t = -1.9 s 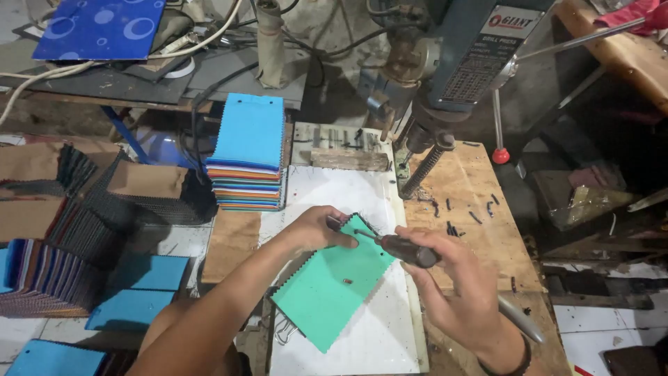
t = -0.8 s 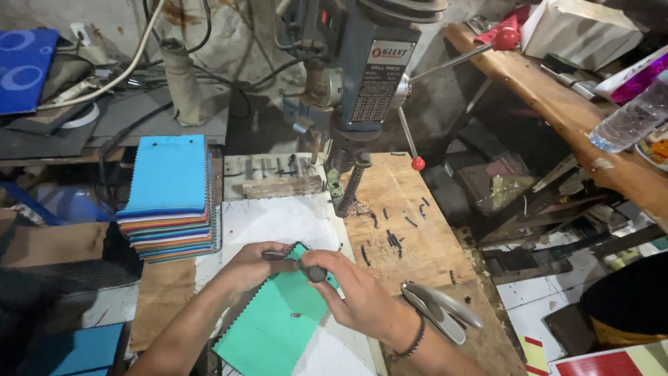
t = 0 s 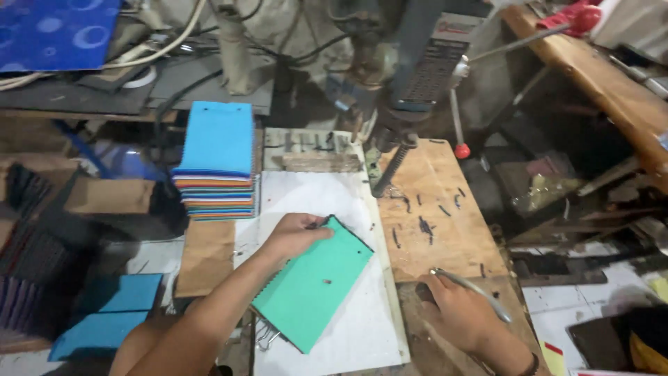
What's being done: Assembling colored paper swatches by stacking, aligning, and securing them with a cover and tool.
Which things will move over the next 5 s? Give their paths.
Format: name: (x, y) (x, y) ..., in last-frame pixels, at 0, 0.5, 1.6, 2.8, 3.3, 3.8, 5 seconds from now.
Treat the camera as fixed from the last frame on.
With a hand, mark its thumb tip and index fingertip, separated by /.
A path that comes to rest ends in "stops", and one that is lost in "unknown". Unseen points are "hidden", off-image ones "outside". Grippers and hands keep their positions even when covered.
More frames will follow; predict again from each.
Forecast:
brown-handled screwdriver: (426, 292) (432, 319) stops
punched swatch booklet with blue and green faces: (313, 284) (313, 284) (309, 253) (347, 276) (348, 271) (344, 268) (334, 290)
black binder clip: (267, 335) (265, 330) hidden (363, 335) (360, 329) (426, 333) hidden
left hand: (332, 231)/(325, 222) (321, 254)/(307, 209) (297, 303)/(297, 284) (365, 248)/(352, 214) (370, 254)/(350, 211) (317, 268)/(297, 253) (323, 290)/(301, 288)
right hand: (425, 306)/(422, 284) (341, 238)/(317, 205) (370, 217)/(358, 212) (386, 320)/(387, 351) (360, 328)/(354, 353) (435, 316)/(437, 301) (344, 288)/(362, 309)

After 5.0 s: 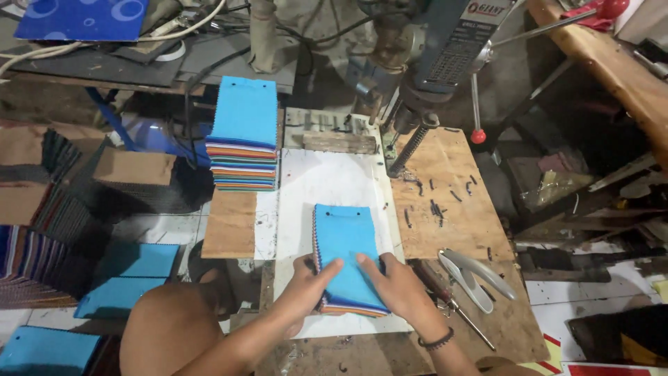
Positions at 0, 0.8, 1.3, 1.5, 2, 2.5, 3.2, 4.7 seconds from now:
punched swatch booklet with blue and green faces: (349, 258) (324, 200) (248, 86) (245, 94) (249, 100) (250, 98) (252, 102) hidden
left hand: (339, 256)/(317, 256) (301, 200)/(287, 183) (224, 78)/(205, 78) (225, 88)/(210, 94) (228, 95)/(210, 101) (221, 91)/(210, 99) (197, 62)/(244, 90) (178, 232)/(186, 230)
right hand: (359, 256)/(373, 278) (332, 195)/(348, 180) (248, 74)/(274, 76) (238, 84)/(269, 90) (248, 94)/(272, 100) (253, 103)/(284, 102) (254, 107)/(260, 91) (158, 173)/(164, 179)

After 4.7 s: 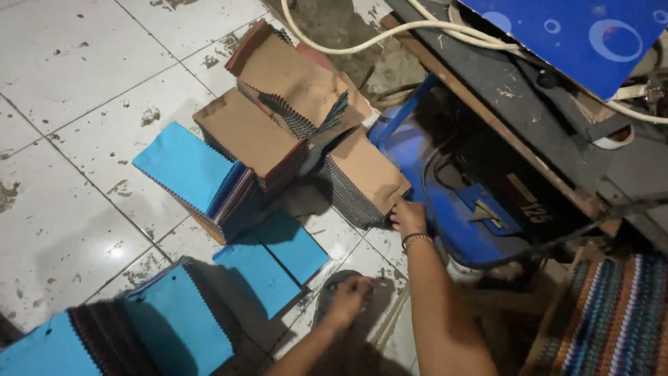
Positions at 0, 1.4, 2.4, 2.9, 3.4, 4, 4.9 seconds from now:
brown-topped swatch bundle: (368, 170) outside outside outside outside outside outside
left hand: (367, 280)/(374, 282) outside outside outside outside outside outside
right hand: (394, 198)/(391, 205) outside outside outside outside outside outside

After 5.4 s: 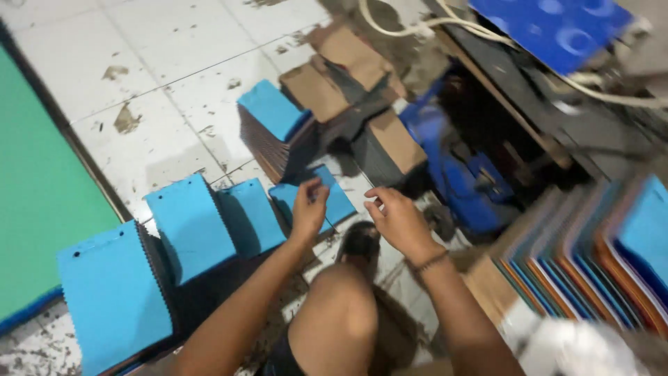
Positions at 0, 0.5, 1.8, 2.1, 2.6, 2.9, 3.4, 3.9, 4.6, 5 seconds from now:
blue-topped swatch bundle: (289, 204) (288, 211) (404, 176) (513, 280) outside outside outside outside outside outside
left hand: (325, 187)/(318, 180) (289, 211)/(276, 216) (438, 201)/(434, 150) (505, 340)/(497, 283) outside outside outside outside outside outside
right hand: (369, 206)/(367, 195) (312, 209)/(313, 203) (456, 190)/(452, 168) outside outside outside outside outside outside outside

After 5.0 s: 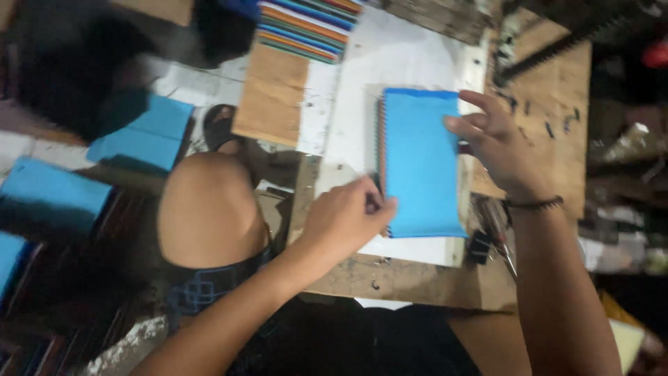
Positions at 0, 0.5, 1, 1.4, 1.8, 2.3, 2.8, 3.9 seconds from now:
blue-topped swatch bundle: (422, 164) (435, 165) (439, 162) (447, 158) (450, 158) (449, 159) (451, 157) (438, 170)
left hand: (395, 200)/(377, 213) (407, 243)/(412, 218) (423, 246)/(419, 208) (425, 231)/(435, 233) (428, 227)/(436, 230) (432, 227)/(429, 234) (433, 227)/(428, 227) (426, 169)/(391, 131)
right hand: (449, 120)/(458, 96) (464, 208)/(467, 161) (461, 208)/(476, 175) (473, 249)/(472, 240) (475, 241)/(477, 229) (470, 241)/(478, 227) (477, 233)/(481, 225) (458, 188)/(464, 156)

